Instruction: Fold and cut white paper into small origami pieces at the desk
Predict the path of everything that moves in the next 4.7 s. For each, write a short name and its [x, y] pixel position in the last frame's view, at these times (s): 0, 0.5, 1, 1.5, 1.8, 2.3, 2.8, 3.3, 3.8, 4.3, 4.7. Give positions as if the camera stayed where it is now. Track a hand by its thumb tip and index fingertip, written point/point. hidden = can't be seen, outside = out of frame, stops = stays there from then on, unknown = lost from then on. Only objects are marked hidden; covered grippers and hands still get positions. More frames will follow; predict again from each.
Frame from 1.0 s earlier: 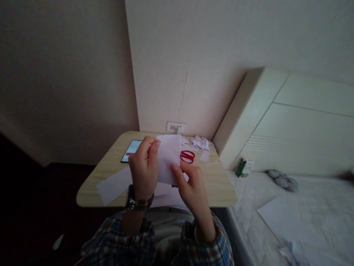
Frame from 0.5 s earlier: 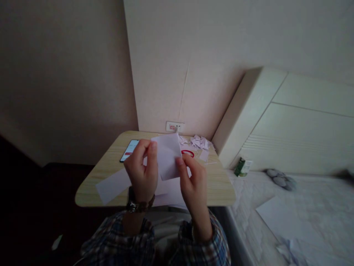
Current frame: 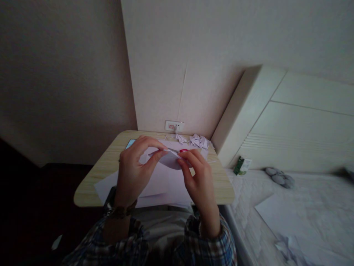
creased white paper square: [170, 159] [175, 165] [169, 159] [172, 158] [173, 160] [180, 147] [173, 150] [170, 149] [178, 156] [177, 159] [174, 168]
left hand: [166, 148]/[166, 153] [176, 156]/[176, 159] [158, 146]/[157, 151] [160, 145]/[158, 148] [161, 145]/[160, 146] [173, 155]/[170, 151] [171, 151]/[169, 146] [176, 154]/[170, 146] [174, 155]/[169, 153] [172, 159]/[169, 154] [169, 161]/[175, 143]
right hand: [178, 159]/[173, 162] [179, 158]/[178, 162] [184, 157]/[184, 163] [189, 157]/[189, 161] [190, 158]/[189, 161] [197, 154]/[197, 156] [190, 156]/[193, 154] [172, 164]/[175, 152] [191, 157]/[194, 154] [186, 157]/[184, 158] [182, 163]/[182, 170]

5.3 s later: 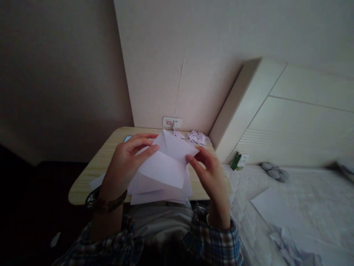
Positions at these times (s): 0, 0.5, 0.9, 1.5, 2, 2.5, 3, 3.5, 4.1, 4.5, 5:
creased white paper square: [169, 158] [172, 161] [172, 156] [170, 148] [176, 152] [165, 140] [159, 135] [158, 137] [163, 139] [177, 151] [173, 160]
left hand: [159, 145]/[155, 150] [168, 153]/[168, 148] [167, 153]/[164, 154] [157, 148]/[155, 146] [172, 150]/[172, 151] [156, 138]/[159, 138] [152, 136]/[155, 135] [149, 137]/[152, 136] [157, 138]/[160, 141] [165, 145]/[165, 146] [178, 148]/[172, 145]
right hand: [186, 155]/[187, 154] [189, 155]/[191, 160] [184, 157]/[183, 157] [191, 153]/[191, 149] [182, 150]/[180, 151] [171, 141]/[170, 141] [165, 140]/[161, 139] [168, 140]/[166, 138] [170, 141]/[165, 140] [203, 143]/[199, 137] [182, 157]/[182, 150]

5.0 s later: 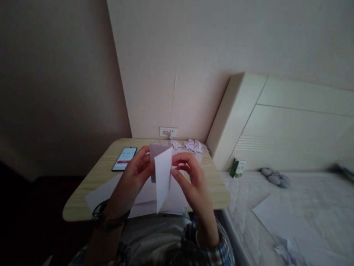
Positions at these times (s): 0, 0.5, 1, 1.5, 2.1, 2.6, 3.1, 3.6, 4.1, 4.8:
creased white paper square: [162, 172] [158, 170] [159, 177] [157, 191] [155, 189] [164, 168] [164, 173] [165, 172] [166, 177] [166, 177]
left hand: [166, 161]/[162, 157] [161, 166]/[153, 152] [155, 167]/[156, 169] [157, 173]/[161, 166] [154, 167]/[155, 157] [148, 162]/[136, 151] [151, 165]/[157, 157] [156, 169]/[159, 154] [160, 170]/[163, 159] [146, 158]/[162, 159]
right hand: [172, 168]/[172, 161] [161, 179]/[168, 153] [178, 171]/[172, 160] [176, 180]/[167, 182] [176, 175]/[174, 172] [182, 169]/[187, 168] [188, 167]/[183, 168] [189, 168]/[184, 170] [180, 176]/[178, 172] [187, 183]/[180, 164]

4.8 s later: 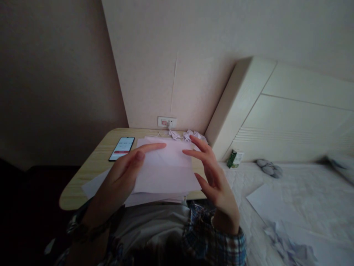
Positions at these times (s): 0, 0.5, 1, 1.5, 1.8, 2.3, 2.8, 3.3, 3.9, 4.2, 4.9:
creased white paper square: [168, 167] [173, 159] [171, 179] [168, 184] [167, 196] [172, 186] [173, 173] [167, 183] [169, 198] [171, 190] [170, 183]
left hand: [146, 146]/[163, 148] [150, 162]/[165, 145] [163, 164]/[165, 170] [165, 163]/[162, 169] [165, 164]/[165, 164] [169, 169]/[164, 154] [169, 169]/[168, 172] [162, 163]/[158, 175] [157, 171]/[162, 179] [154, 161]/[166, 156] [169, 171]/[171, 169]
right hand: [190, 173]/[183, 153] [189, 161]/[181, 157] [189, 161]/[185, 169] [184, 165]/[181, 166] [185, 165]/[183, 169] [188, 161]/[187, 151] [191, 159]/[197, 145] [185, 167]/[184, 163] [194, 174]/[178, 176] [195, 170]/[177, 167] [200, 169]/[179, 167]

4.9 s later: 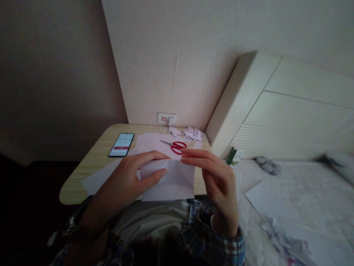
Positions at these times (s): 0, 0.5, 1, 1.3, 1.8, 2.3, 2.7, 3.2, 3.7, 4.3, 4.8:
creased white paper square: [170, 179] [172, 185] [169, 163] [162, 147] [165, 143] [175, 142] [175, 143] [171, 146] [180, 140] [176, 131] [177, 130]
left hand: [169, 167]/[171, 165] [171, 170]/[170, 170] [164, 156]/[160, 150] [161, 146]/[149, 134] [167, 149]/[148, 134] [160, 143]/[155, 142] [155, 142]/[153, 139] [165, 148]/[155, 139] [172, 156]/[164, 144] [166, 150]/[163, 152] [171, 150]/[168, 155]
right hand: [201, 165]/[180, 162] [188, 160]/[191, 168] [197, 160]/[196, 157] [176, 164]/[186, 142] [182, 150]/[188, 139] [182, 158]/[193, 139] [183, 153]/[184, 159] [186, 152]/[191, 166] [194, 147]/[195, 160] [190, 147]/[188, 150] [167, 153]/[170, 152]

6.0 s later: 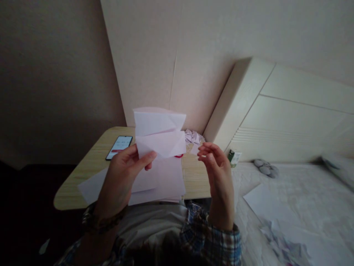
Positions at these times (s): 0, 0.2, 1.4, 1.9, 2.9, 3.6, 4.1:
creased white paper square: [160, 134] [167, 146] [173, 188] [179, 187] [175, 157] [179, 151] [182, 153]
left hand: [157, 152]/[151, 161] [170, 161]/[163, 156] [159, 158]/[164, 159] [170, 166]/[170, 161] [163, 158]/[157, 155] [164, 156]/[161, 157] [166, 156]/[164, 164]
right hand: [203, 150]/[204, 146] [185, 154]/[189, 149] [193, 161]/[194, 159] [198, 160]/[190, 167] [184, 158]/[195, 141] [199, 154]/[202, 142] [188, 155]/[189, 150]

